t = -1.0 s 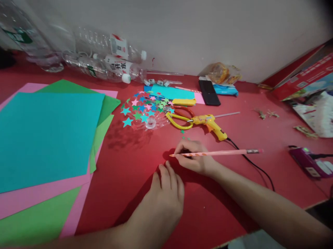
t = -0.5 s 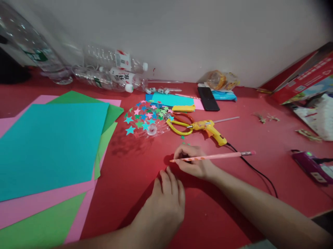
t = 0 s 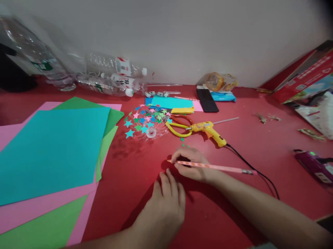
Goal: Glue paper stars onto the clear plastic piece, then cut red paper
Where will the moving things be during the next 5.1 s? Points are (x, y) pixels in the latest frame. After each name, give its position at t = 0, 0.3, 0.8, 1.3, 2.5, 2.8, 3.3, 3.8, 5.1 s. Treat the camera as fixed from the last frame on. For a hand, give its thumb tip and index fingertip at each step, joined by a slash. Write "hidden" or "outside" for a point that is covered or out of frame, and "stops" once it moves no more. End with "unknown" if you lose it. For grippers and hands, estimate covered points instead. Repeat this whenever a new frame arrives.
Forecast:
pink patterned pencil: (211, 167) (212, 166) (212, 156) (210, 155) (209, 155) (210, 156) (214, 156) (214, 156) (216, 158)
right hand: (178, 165)/(173, 166) (178, 162)/(175, 163) (179, 162)/(180, 166) (179, 163)/(181, 166) (178, 159)/(179, 163) (177, 157)/(179, 161) (181, 161)/(184, 163) (180, 161)/(183, 164) (181, 159)/(184, 162)

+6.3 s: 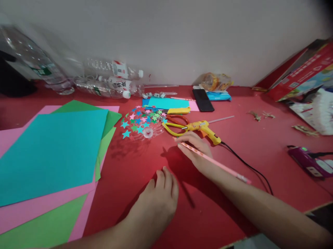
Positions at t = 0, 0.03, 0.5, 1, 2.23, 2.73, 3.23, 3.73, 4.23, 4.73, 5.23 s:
pink patterned pencil: hidden hidden (199, 130) (195, 141) (190, 144) stops
red paper sheet: (151, 185) (151, 185) (157, 189) (171, 197) (174, 200) (175, 188) (180, 183) (187, 150) (180, 106) (162, 73) (172, 84)
yellow and red handled scissors: (170, 124) (170, 124) (170, 124) (170, 124) (170, 124) (170, 124) (191, 121) (221, 115) (238, 119) (199, 154) (199, 153)
yellow hot glue gun: (203, 129) (203, 129) (203, 129) (203, 129) (203, 127) (217, 124) (246, 117) stops
left hand: (163, 189)/(172, 175) (163, 188)/(171, 175) (150, 175)/(150, 159) (162, 175)/(158, 175) (161, 182)/(156, 180) (162, 174)/(156, 171) (165, 171)/(158, 168) (172, 153)/(164, 143) (176, 129)/(159, 123) (160, 114)/(146, 110) (169, 119)/(156, 117)
right hand: (180, 144)/(177, 144) (181, 143)/(179, 144) (185, 140)/(182, 140) (180, 143)/(179, 136) (205, 136)/(207, 129) unknown

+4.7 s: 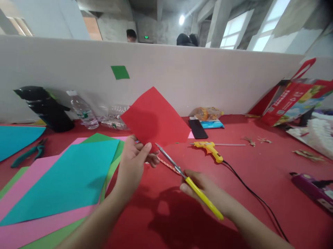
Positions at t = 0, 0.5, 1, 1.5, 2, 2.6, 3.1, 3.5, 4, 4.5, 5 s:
red paper sheet: (155, 120) (161, 126) (166, 133) (170, 137) (174, 144) (177, 147) (181, 141) (174, 142) (184, 148) (181, 144) (181, 153)
yellow and red handled scissors: (185, 177) (184, 176) (183, 176) (182, 177) (183, 174) (184, 169) (187, 164) (188, 165) (189, 165) (191, 166) (190, 169)
left hand: (153, 145)/(145, 142) (159, 148)/(151, 147) (163, 148)/(156, 149) (159, 146)/(157, 155) (167, 153)/(163, 163) (170, 147)/(166, 156) (172, 141)/(168, 150) (169, 142)/(167, 147) (174, 144)/(171, 148) (168, 140)/(167, 147) (168, 145)/(164, 158)
right hand: (176, 187)/(188, 189) (178, 181)/(186, 193) (177, 181)/(186, 195) (176, 183)/(185, 194) (178, 178)/(184, 191) (175, 171)/(181, 184) (181, 173)/(184, 180) (185, 173)/(187, 186) (181, 173)/(186, 181) (184, 174)/(192, 186) (184, 174)/(192, 187)

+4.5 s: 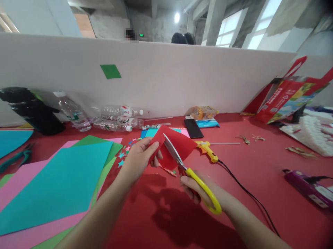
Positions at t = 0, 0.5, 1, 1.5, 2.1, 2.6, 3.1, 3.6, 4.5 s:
red paper sheet: (174, 147) (174, 155) (175, 148) (173, 170) (176, 176) (181, 165) (169, 143) (167, 144) (163, 145)
yellow and red handled scissors: (185, 169) (184, 172) (185, 158) (182, 147) (183, 152) (199, 141) (212, 136) (192, 148) (177, 158)
small red paper strip: hidden hidden hidden hidden hidden hidden hidden (173, 166) (152, 183)
left hand: (161, 143)/(160, 150) (161, 147)/(157, 162) (166, 140)/(165, 148) (167, 165)/(162, 167) (169, 171)/(167, 181) (176, 184)/(168, 186) (177, 159)/(170, 159) (172, 164)/(169, 164) (153, 184)/(149, 186)
right hand: (178, 177)/(186, 189) (178, 177)/(186, 190) (179, 158)/(184, 171) (173, 157)/(180, 162) (180, 164)/(188, 158) (189, 153)/(197, 150) (198, 149)/(204, 146) (181, 161)/(188, 159) (177, 174)/(180, 166)

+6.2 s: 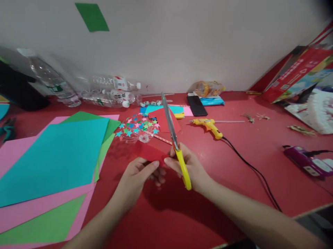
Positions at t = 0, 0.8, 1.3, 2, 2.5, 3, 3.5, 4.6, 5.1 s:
yellow and red handled scissors: (177, 149) (168, 169) stops
small red paper strip: (150, 154) (112, 137) (115, 138) (115, 138) (115, 138) (115, 139) (113, 144) (116, 153) (117, 151)
left hand: (161, 161)/(160, 167) (128, 149)/(129, 152) (130, 150)/(132, 154) (130, 149)/(132, 154) (130, 150)/(133, 154) (125, 148)/(128, 154) (130, 152)/(132, 155) (133, 152)/(135, 160) (133, 151)/(136, 160)
right hand: (164, 159)/(174, 159) (162, 188)/(177, 184) (162, 187)/(175, 187) (162, 182)/(178, 188) (160, 181)/(177, 186) (160, 183)/(176, 184) (163, 185)/(174, 188) (170, 183)/(175, 190) (170, 182)/(175, 188)

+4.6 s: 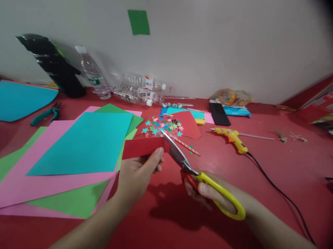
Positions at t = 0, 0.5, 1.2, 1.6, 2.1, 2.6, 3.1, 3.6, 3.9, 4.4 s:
small red paper strip: (146, 147) (147, 145) (148, 146) (148, 145) (147, 132) (154, 123) (159, 126) (161, 125) stops
left hand: (161, 149)/(161, 157) (161, 148)/(163, 157) (163, 148)/(164, 160) (162, 147)/(164, 158) (153, 141)/(151, 150) (154, 142)/(156, 149) (155, 144)/(157, 153) stops
right hand: (197, 188)/(195, 196) (196, 187)/(195, 194) (183, 183)/(192, 198) (185, 182)/(194, 195) (184, 183)/(196, 194) (182, 186)/(194, 194) (185, 192)/(195, 198) (184, 188)/(196, 196) stops

